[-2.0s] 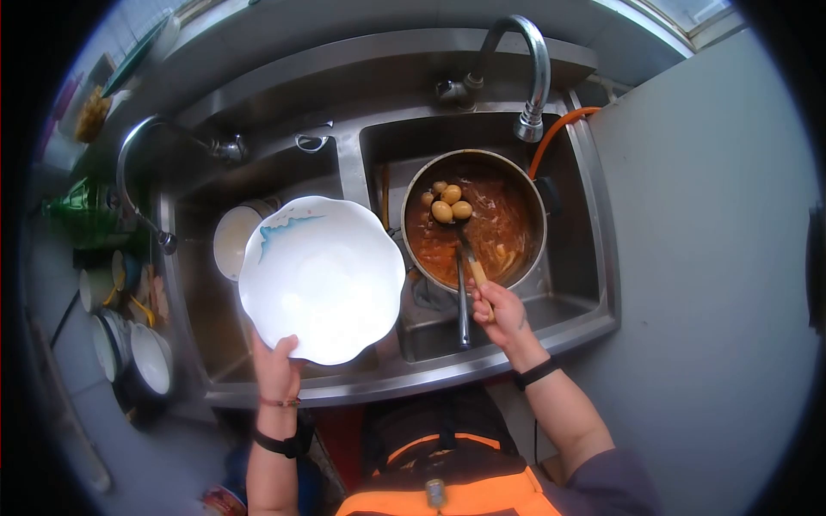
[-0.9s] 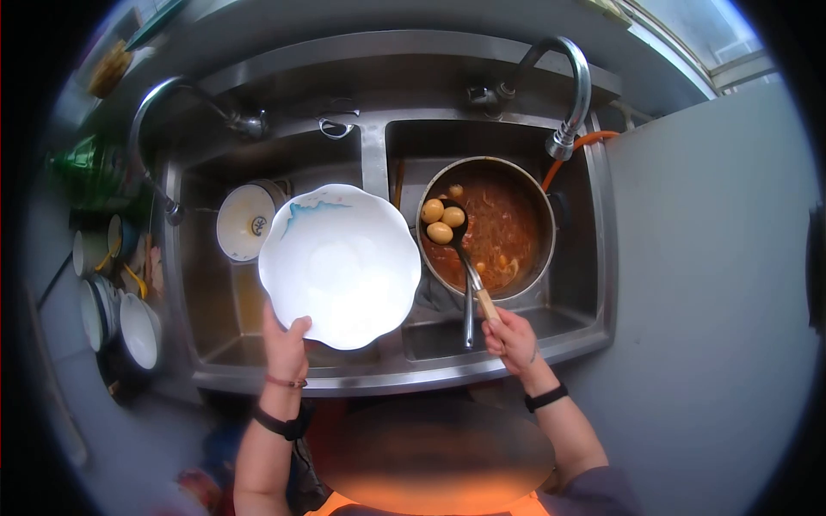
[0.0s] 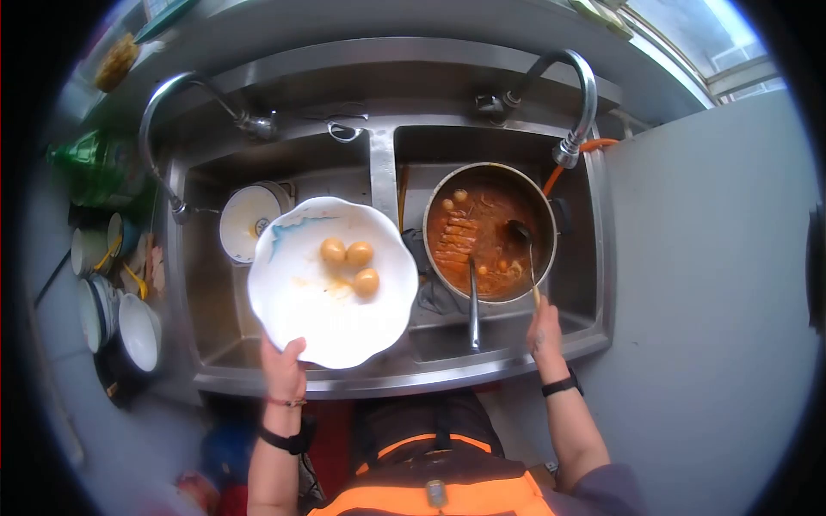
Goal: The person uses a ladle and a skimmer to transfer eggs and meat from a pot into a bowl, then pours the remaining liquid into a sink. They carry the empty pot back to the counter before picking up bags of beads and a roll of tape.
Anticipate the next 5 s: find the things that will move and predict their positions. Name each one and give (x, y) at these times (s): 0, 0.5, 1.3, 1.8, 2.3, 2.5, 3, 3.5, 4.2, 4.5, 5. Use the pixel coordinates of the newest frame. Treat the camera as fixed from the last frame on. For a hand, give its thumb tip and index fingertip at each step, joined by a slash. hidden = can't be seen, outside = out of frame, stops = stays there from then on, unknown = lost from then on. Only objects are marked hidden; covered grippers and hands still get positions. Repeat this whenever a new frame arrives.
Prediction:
white scalloped bowl: (333, 283) (321, 301) (324, 299) (329, 294) (330, 297) (329, 299) (346, 296) (350, 291) (378, 269) (356, 273) (328, 295)
wooden-handled ladle: (530, 264) (509, 273) stops
metal skimmer: (472, 286) (473, 280) (548, 262) (516, 259) (483, 261) (481, 265) (467, 278) (482, 285) (525, 293) (551, 276) (497, 254)
braised eggs and meatballs: (352, 264) (336, 297) (339, 295) (343, 289) (345, 294) (345, 295) (361, 292) (368, 279) (382, 267) (368, 267) (342, 289)
left hand: (304, 342)/(285, 309) (292, 364)/(272, 331) (293, 361)/(272, 330) (298, 357)/(279, 324) (300, 360)/(279, 326) (301, 361)/(279, 328) (317, 357)/(295, 323) (320, 349)/(299, 317) (343, 324)/(323, 291) (324, 334)/(301, 299) (303, 360)/(278, 329)
right hand: (537, 315)/(545, 296) (466, 308)/(461, 313) (545, 315)/(558, 294) (515, 303)/(512, 298) (506, 311)/(502, 306) (516, 325)/(509, 315) (459, 350)/(469, 330) (485, 365)/(482, 345) (547, 389)/(560, 360) (547, 330)/(555, 313) (510, 305)/(508, 298)

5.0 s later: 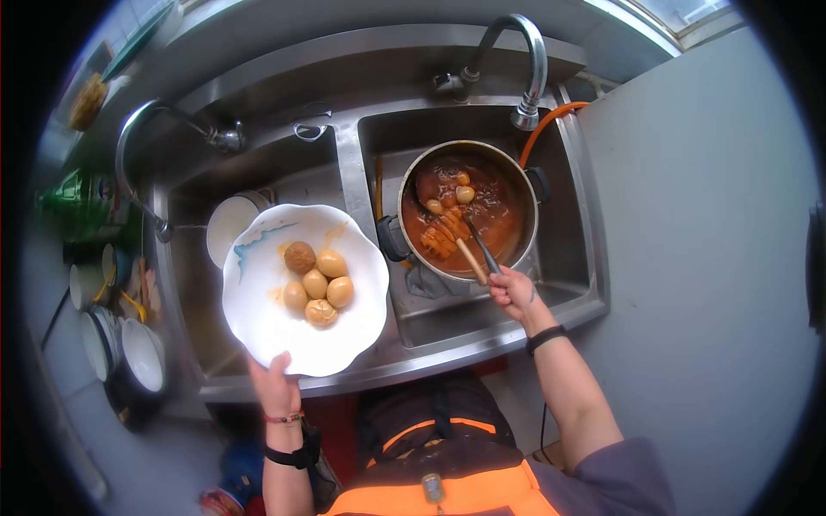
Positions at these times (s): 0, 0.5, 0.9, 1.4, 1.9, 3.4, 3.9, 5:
white scalloped bowl: (305, 290) (313, 285) (322, 285) (317, 284) (331, 265) (295, 290) (296, 292) (306, 283)
metal skimmer: (472, 230) (482, 229) (453, 258) (447, 262) (427, 284) (497, 234) (463, 265) (487, 238)
braised eggs and meatballs: (318, 283) (326, 279) (333, 278) (328, 278) (348, 259) (300, 286) (300, 288) (312, 280)
left hand: (287, 357)/(262, 328) (292, 353)/(270, 324) (300, 348)/(279, 321) (297, 346)/(274, 321) (310, 325)/(285, 298) (283, 359)/(260, 332) (285, 361)/(264, 335) (276, 348)/(258, 314)
right hand: (493, 280)/(490, 274) (511, 295)/(505, 281) (471, 331)/(470, 314) (470, 338)/(467, 321) (484, 400)/(481, 361) (522, 292)/(521, 273) (490, 319)/(486, 310) (510, 332)/(508, 305)

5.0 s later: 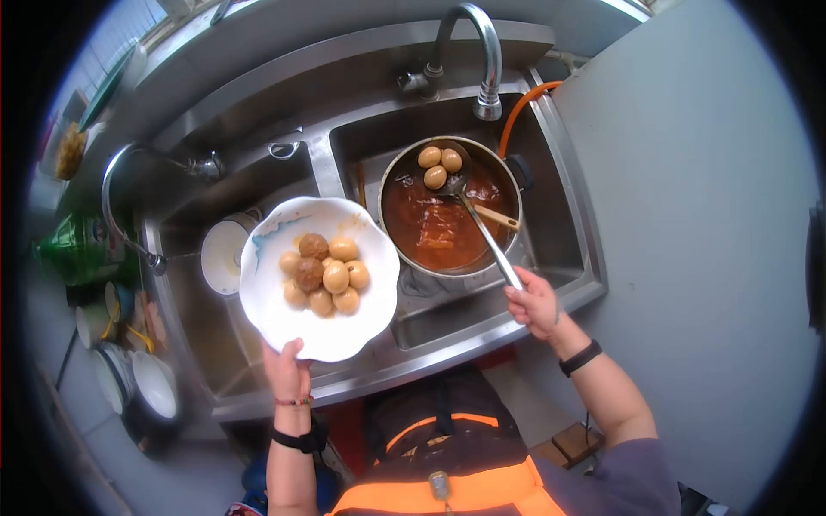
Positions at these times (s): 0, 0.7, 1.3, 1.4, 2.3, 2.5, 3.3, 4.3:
white scalloped bowl: (319, 279) (321, 280) (324, 275) (313, 287) (311, 301) (313, 300) (293, 312) (131, 402)
metal skimmer: (474, 214) (412, 273) (504, 222) (495, 231) (495, 237) (492, 241) (495, 249) (428, 269)
braised eggs and meatballs: (324, 275) (328, 272) (329, 275) (319, 285) (317, 300) (320, 299) (296, 311) (136, 398)
left hand: (299, 342)/(276, 315) (295, 334)/(275, 306) (302, 339)/(280, 310) (292, 353)/(270, 324) (292, 366)/(272, 337) (293, 364)/(271, 336) (286, 370)/(264, 344) (150, 433)/(150, 427)
right hand: (509, 292)/(502, 270) (482, 397)/(478, 357) (527, 265)/(527, 243) (516, 269)/(515, 250) (520, 313)/(518, 291) (515, 312)/(513, 292) (517, 331)/(522, 303) (446, 332)/(453, 310)

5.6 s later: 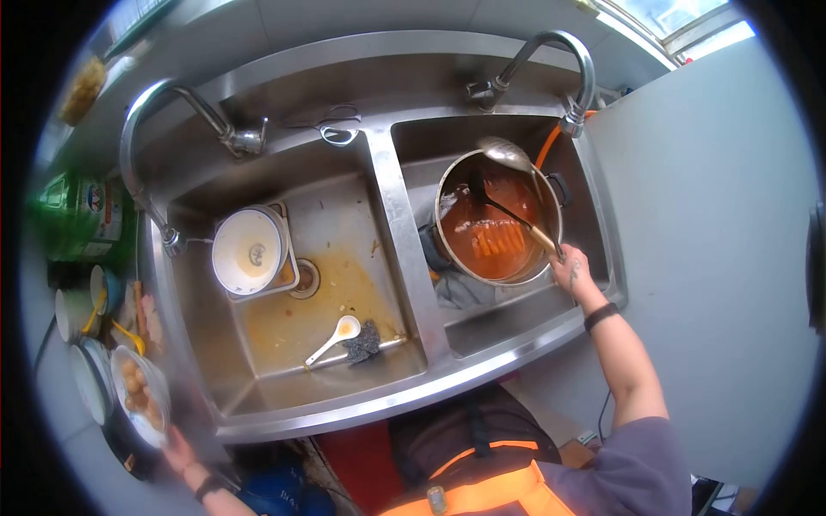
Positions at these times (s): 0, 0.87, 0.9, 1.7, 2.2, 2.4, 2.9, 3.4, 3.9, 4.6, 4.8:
wooden-handled ladle: (516, 218) (275, 294) (266, 292) (247, 297) stops
metal skimmer: (537, 193) (297, 284) (286, 285) (256, 296) stops
large steel pot with black handles: (498, 217) (498, 217) (498, 217) (498, 217) (490, 219) (492, 221) (536, 245) (496, 310) (478, 300) (462, 286) (462, 282)
left hand: (160, 440)/(165, 430) (237, 462)/(236, 444) (239, 464)/(238, 446) (359, 407)/(366, 382) (457, 238)/(433, 251) (446, 249)/(424, 257) (447, 325)/(463, 323) (375, 415)/(395, 416) (365, 399)/(383, 403) (360, 386)/(374, 385) (359, 383)/(375, 386)
right hand: (552, 259)/(556, 253) (303, 351)/(312, 355) (290, 347)/(298, 351) (389, 306)/(386, 294) (560, 182)/(554, 189) (562, 179)/(556, 185) (607, 162)/(603, 174) (562, 174)/(569, 188) (528, 156)/(537, 163) (479, 129)/(477, 119) (460, 116)/(461, 106)

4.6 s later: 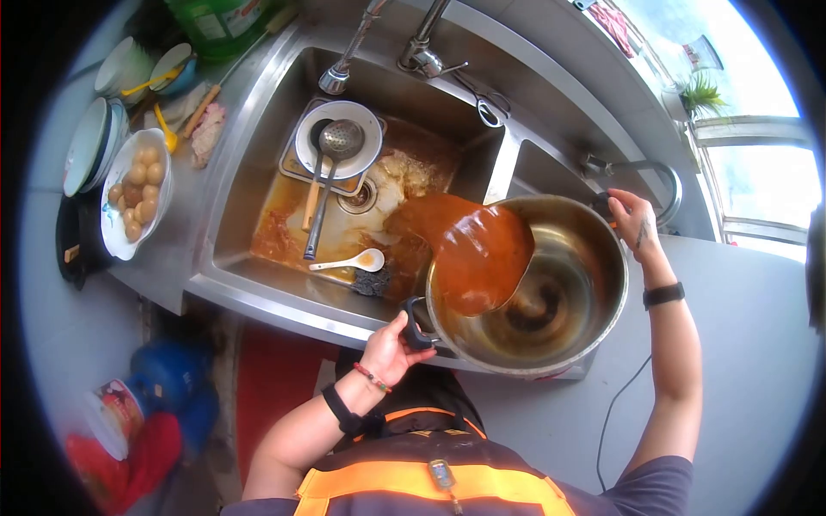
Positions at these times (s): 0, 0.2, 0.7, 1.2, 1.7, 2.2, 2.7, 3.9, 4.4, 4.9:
large steel pot with black handles: (527, 285) (528, 282) (515, 260) (494, 259) (492, 272) (533, 335) (592, 352) (288, 489) (230, 488) (220, 496)
left hand: (404, 314)/(416, 320) (403, 311)/(417, 321) (401, 319)/(415, 330) (398, 330)/(411, 336) (379, 329)/(395, 344) (396, 348)/(418, 353) (490, 376)/(501, 376) outside outside outside
right hand: (613, 199)/(611, 191) (611, 184)/(610, 177) (567, 123)/(568, 122) (536, 98)/(541, 102) (561, 93)/(566, 95) (652, 224)/(651, 212) (671, 312)/(663, 310) (286, 436)/(282, 409) (175, 422)/(168, 395) (241, 402)/(242, 393)

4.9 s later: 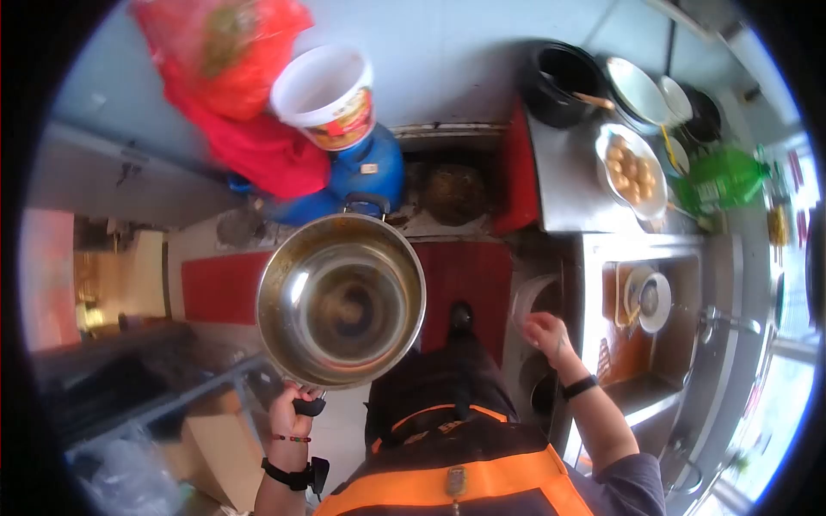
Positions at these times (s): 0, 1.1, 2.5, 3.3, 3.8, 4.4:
large steel pot with black handles: (341, 301) (120, 309) (73, 299) (69, 289) (64, 292) (57, 326)
pink door curtain: (49, 277) (49, 277) (35, 248) hidden hidden hidden
left hand: (299, 395)/(290, 387) (131, 360)/(130, 356) (77, 311)/(77, 314) (74, 301)/(73, 302) (66, 304)/(66, 305) (60, 330)/(60, 330)
right hand: (529, 325)/(526, 320) (178, 235)/(182, 231) (37, 239)/(36, 238) (67, 258)/(70, 257) (59, 273)/(60, 274) (51, 320)/(52, 321)

